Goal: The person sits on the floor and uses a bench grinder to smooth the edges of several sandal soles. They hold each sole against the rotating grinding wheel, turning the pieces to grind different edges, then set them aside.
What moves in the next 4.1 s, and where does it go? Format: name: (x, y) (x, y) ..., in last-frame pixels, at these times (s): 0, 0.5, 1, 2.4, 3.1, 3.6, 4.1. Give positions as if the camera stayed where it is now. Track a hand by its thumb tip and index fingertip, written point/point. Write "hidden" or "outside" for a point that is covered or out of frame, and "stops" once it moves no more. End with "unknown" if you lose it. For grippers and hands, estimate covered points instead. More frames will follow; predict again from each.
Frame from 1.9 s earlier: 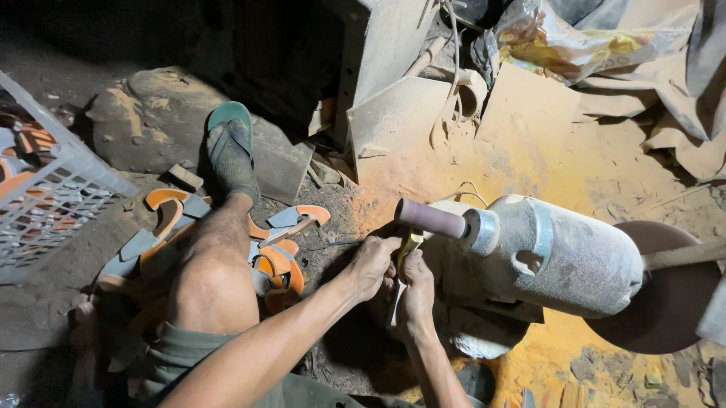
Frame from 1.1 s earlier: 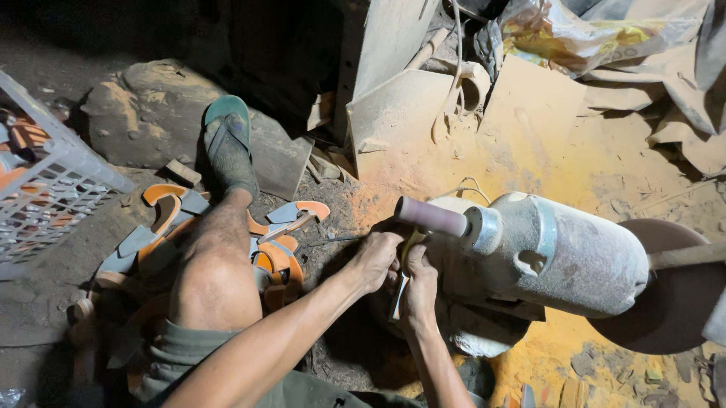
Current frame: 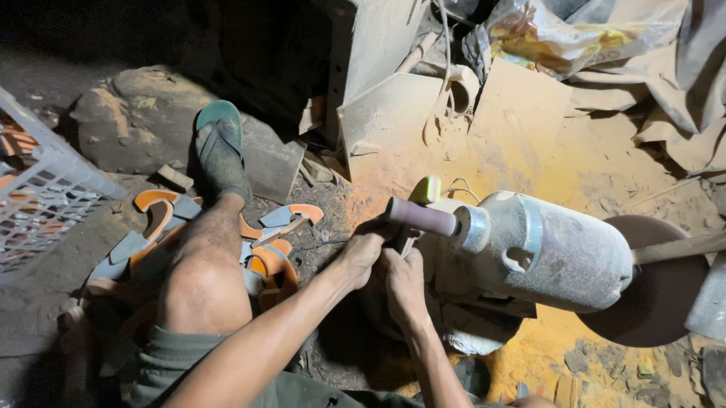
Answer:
yellow and gray curved foam piece: (413, 221) (422, 209) (423, 204) (408, 234) (413, 235) (407, 255) (419, 224)
left hand: (392, 227)/(402, 227) (403, 216)/(412, 211) (405, 213)/(412, 212) (397, 233)/(407, 227) (399, 236)/(409, 241) (389, 243)/(375, 256) (405, 212)/(413, 213)
right hand: (386, 253)/(385, 264) (397, 245)/(398, 264) (397, 242)/(397, 260) (399, 258)/(414, 267) (398, 254)/(415, 264) (405, 271)/(408, 271) (403, 248)/(408, 249)

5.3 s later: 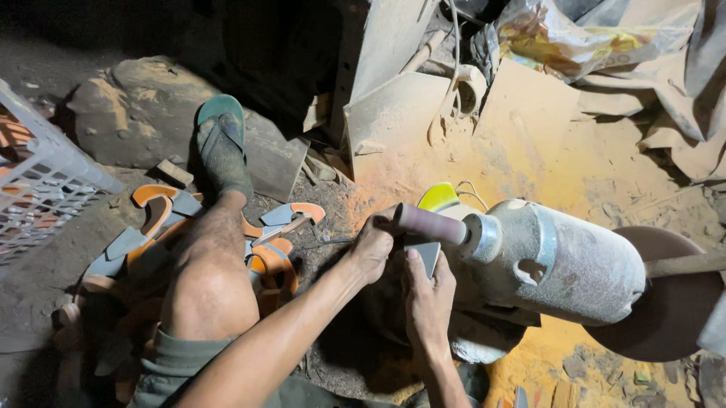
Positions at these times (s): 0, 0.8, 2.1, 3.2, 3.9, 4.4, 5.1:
yellow and gray curved foam piece: (429, 227) (415, 256) (410, 229) (407, 232) (406, 240) (402, 269) (407, 250)
left hand: (411, 217)/(422, 218) (393, 242)/(394, 252) (409, 167)/(421, 165) (395, 173)/(403, 172) (404, 185)/(410, 189) (400, 211)/(416, 229) (410, 193)/(419, 201)
right hand: (415, 253)/(411, 252) (419, 278)/(413, 268) (419, 242)/(416, 251) (420, 244)/(409, 248) (411, 254)/(397, 257) (405, 280)/(391, 272) (413, 262)/(400, 258)

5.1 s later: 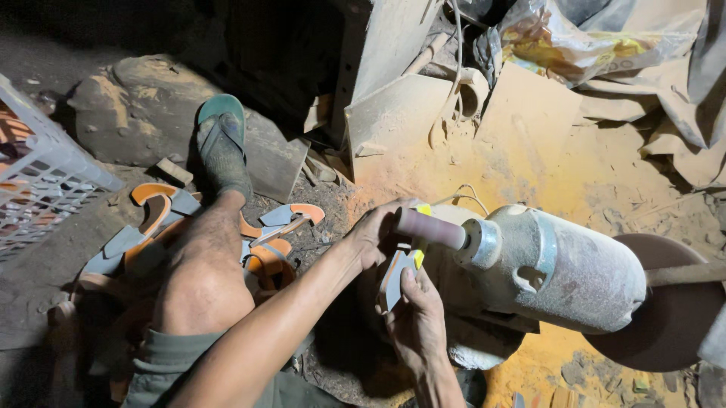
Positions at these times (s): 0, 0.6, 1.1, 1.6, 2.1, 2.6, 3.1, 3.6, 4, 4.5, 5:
yellow and gray curved foam piece: (406, 256) (402, 280) (396, 270) (384, 260) (428, 217) (434, 206) (433, 206) (411, 215) (412, 208) (417, 215) (377, 249)
left hand: (408, 200)/(417, 207) (398, 247)/(405, 260) (394, 234)/(400, 246) (389, 228)/(399, 228) (394, 238)/(404, 234) (407, 220)/(415, 208) (407, 220)/(414, 218) (398, 235)/(409, 233) (403, 229)/(414, 226) (403, 236)/(414, 231) (364, 256)/(372, 244)
right hand: (411, 269)/(399, 265) (414, 265)/(388, 282) (409, 258)/(386, 272) (396, 286)/(377, 304) (388, 260)/(393, 272) (389, 245)/(394, 259) (388, 247)/(391, 258) (395, 263)/(399, 275) (403, 257)/(408, 272) (401, 260)/(405, 264) (422, 263)/(399, 270)

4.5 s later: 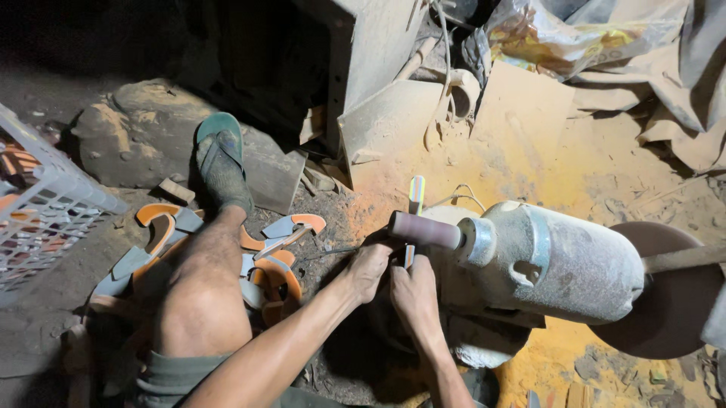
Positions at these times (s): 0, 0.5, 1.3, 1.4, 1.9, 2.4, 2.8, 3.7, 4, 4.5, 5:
yellow and gray curved foam piece: (413, 218) (374, 253) (407, 261) (409, 259) (409, 250) (409, 255) (403, 277) (411, 248) (409, 261) (402, 292) (397, 248)
left hand: (400, 239)/(411, 234) (362, 261)/(369, 249) (402, 236)/(415, 219) (402, 232)/(415, 217) (402, 231)/(413, 217) (403, 233)/(411, 221) (399, 254)/(408, 236) (406, 217)/(419, 203) (404, 237)/(416, 226) (404, 259)/(411, 260) (397, 213)/(404, 201)
right hand: (400, 263)/(404, 267) (418, 266)/(397, 273) (388, 261)/(390, 279) (390, 257)/(392, 275) (391, 255)/(392, 271) (388, 263)/(390, 278) (379, 280)/(381, 297) (394, 255)/(396, 271) (390, 261)/(391, 278) (382, 293)/(380, 305) (388, 247)/(389, 259)

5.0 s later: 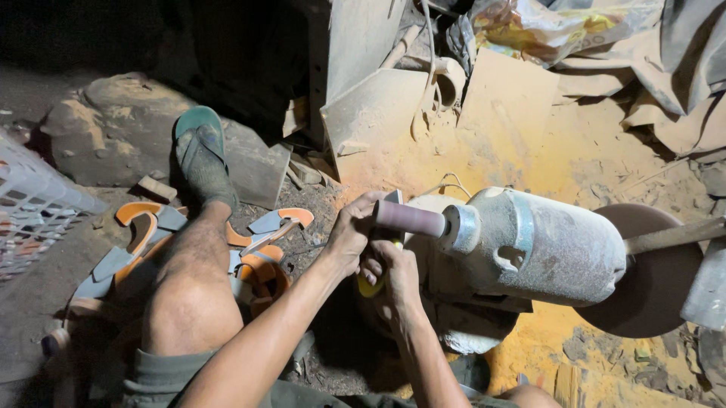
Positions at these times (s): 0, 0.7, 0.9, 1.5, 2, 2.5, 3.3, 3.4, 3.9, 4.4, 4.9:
yellow and gray curved foam piece: (386, 244) (396, 284) (390, 262) (399, 254) (379, 297) (391, 275) (394, 260) (393, 263) (390, 287) (395, 300) (397, 273)
left hand: (385, 210)/(392, 198) (391, 254)/(398, 257) (381, 241)/(392, 242) (389, 230)/(400, 229) (382, 248)/(385, 239) (387, 225)/(401, 229) (397, 210)/(406, 211) (396, 216)/(406, 215) (388, 246)/(402, 250) (396, 252)/(413, 252) (393, 223)/(398, 236)
right hand: (377, 243)/(378, 255) (371, 286)/(372, 303) (373, 269)/(379, 278) (386, 263)/(395, 274) (390, 273)/(388, 284) (395, 248)/(388, 270) (406, 239)/(389, 259) (405, 242)/(392, 265) (405, 259)/(390, 274) (415, 277)/(398, 293) (410, 244)/(402, 251)

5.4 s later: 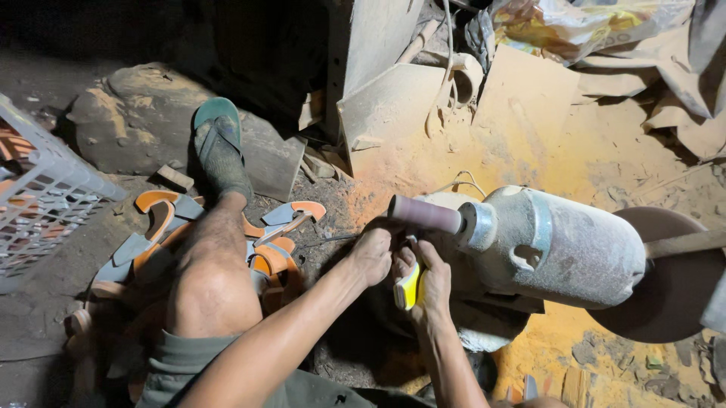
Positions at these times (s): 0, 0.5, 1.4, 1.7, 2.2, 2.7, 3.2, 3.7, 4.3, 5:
yellow and gray curved foam piece: (408, 272) (413, 292) (407, 248) (397, 276) (375, 329) hidden hidden hidden hidden hidden
orange and gray curved foam piece: (288, 226) (288, 226) (288, 226) (288, 226) (288, 226) (286, 223) (339, 230) (389, 261) (399, 259) (401, 258)
left hand: (406, 221)/(414, 234) (401, 244)/(415, 242) (400, 194)/(407, 198) (398, 234)/(407, 231) (336, 237)/(338, 234) (297, 223)/(305, 208) (345, 217)/(334, 196) (371, 238)/(390, 240) (398, 234)/(408, 255) (402, 232)/(411, 252)
right hand: (422, 241)/(414, 252) (424, 266)/(406, 279) (404, 237)/(398, 253) (406, 254)/(388, 276) (381, 334)/(381, 325) (430, 392)/(432, 372) (361, 328)/(374, 297) (368, 302)/(380, 272) (381, 287)/(383, 282) (382, 286)/(380, 279)

